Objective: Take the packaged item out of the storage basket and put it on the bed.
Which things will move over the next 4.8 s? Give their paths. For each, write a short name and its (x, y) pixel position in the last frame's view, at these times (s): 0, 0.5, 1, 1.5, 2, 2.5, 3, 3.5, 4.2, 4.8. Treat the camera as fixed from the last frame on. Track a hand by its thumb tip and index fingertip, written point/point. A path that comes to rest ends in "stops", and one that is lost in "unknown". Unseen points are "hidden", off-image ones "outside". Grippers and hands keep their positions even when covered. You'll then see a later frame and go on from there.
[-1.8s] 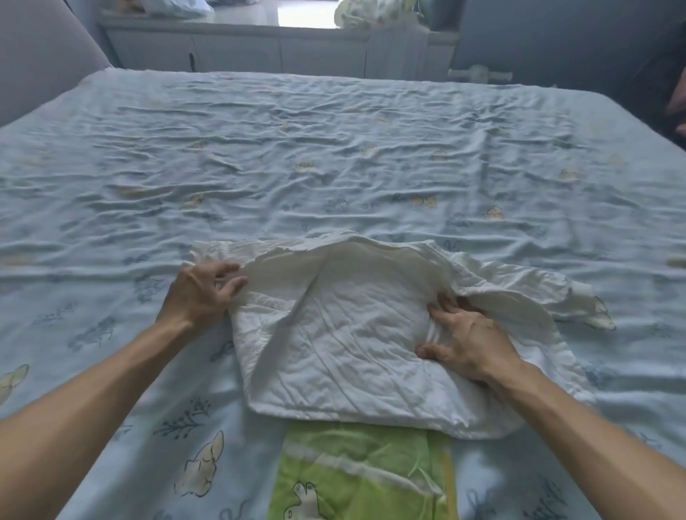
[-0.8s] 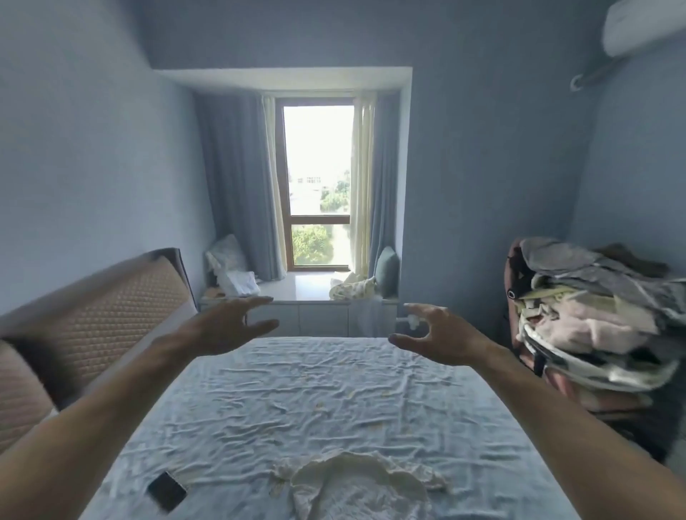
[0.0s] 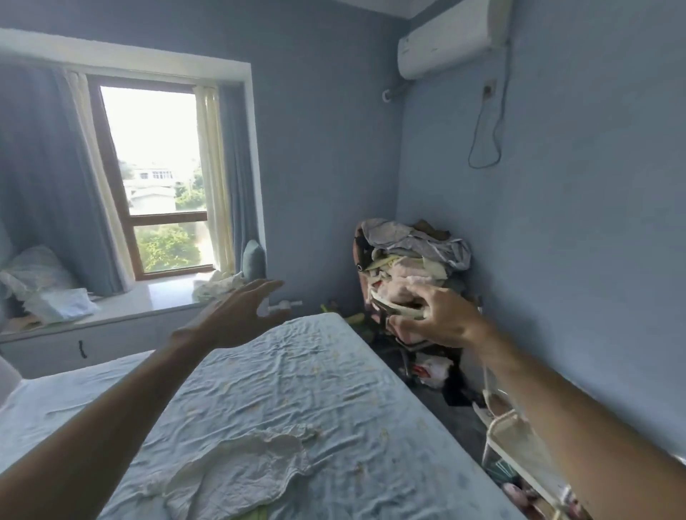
small orange and white wipes packet: hidden hidden outside outside outside outside outside (670, 516) outside (547, 321)
left hand: (295, 309)/(284, 281) (585, 341)/(563, 307) outside (672, 415)/(651, 397) (604, 519)/(590, 502) outside outside (657, 510)/(654, 510) (626, 301)/(626, 303) (477, 332)/(493, 328)
right hand: (389, 319)/(407, 285) outside outside outside outside outside outside (672, 517)/outside outside (544, 314)/(533, 304)

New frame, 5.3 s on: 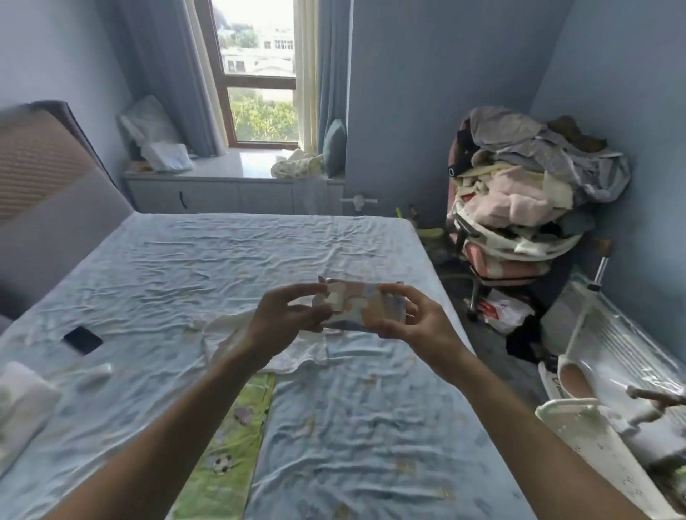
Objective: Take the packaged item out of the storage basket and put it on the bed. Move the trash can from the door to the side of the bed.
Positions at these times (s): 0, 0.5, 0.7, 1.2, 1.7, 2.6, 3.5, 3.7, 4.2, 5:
small orange and white wipes packet: (359, 306) (335, 385) (337, 407) (337, 413) (335, 409) hidden hidden hidden hidden hidden
left hand: (328, 310)/(325, 289) (324, 387)/(321, 372) (326, 409)/(324, 396) (324, 416)/(323, 404) (319, 369)/(309, 334) (261, 157)/(252, 121) outside unknown
right hand: (374, 324)/(382, 290) (343, 395)/(348, 376) (343, 416)/(347, 397) (343, 420)/(351, 403) (351, 361)/(365, 336) (386, 175)/(405, 126) outside unknown

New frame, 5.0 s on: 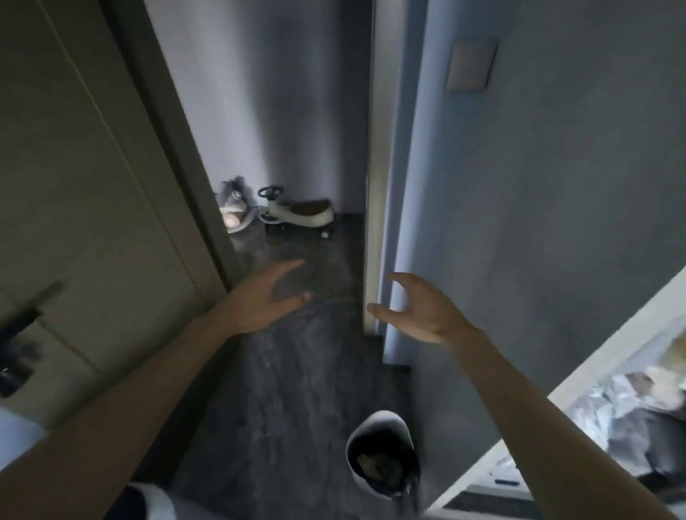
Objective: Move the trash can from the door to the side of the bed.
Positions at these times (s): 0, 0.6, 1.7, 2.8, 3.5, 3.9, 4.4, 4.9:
white trash can with black liner: (382, 455) (382, 455) (360, 386) (231, 271) hidden hidden hidden hidden
left hand: (310, 295)/(304, 263) (360, 411)/(363, 388) (328, 392)/(337, 359) (202, 224)/(228, 181) outside/(439, 402) unknown
right hand: (369, 305)/(390, 271) (389, 435)/(408, 417) (387, 413)/(402, 383) (332, 253)/(349, 234) outside unknown

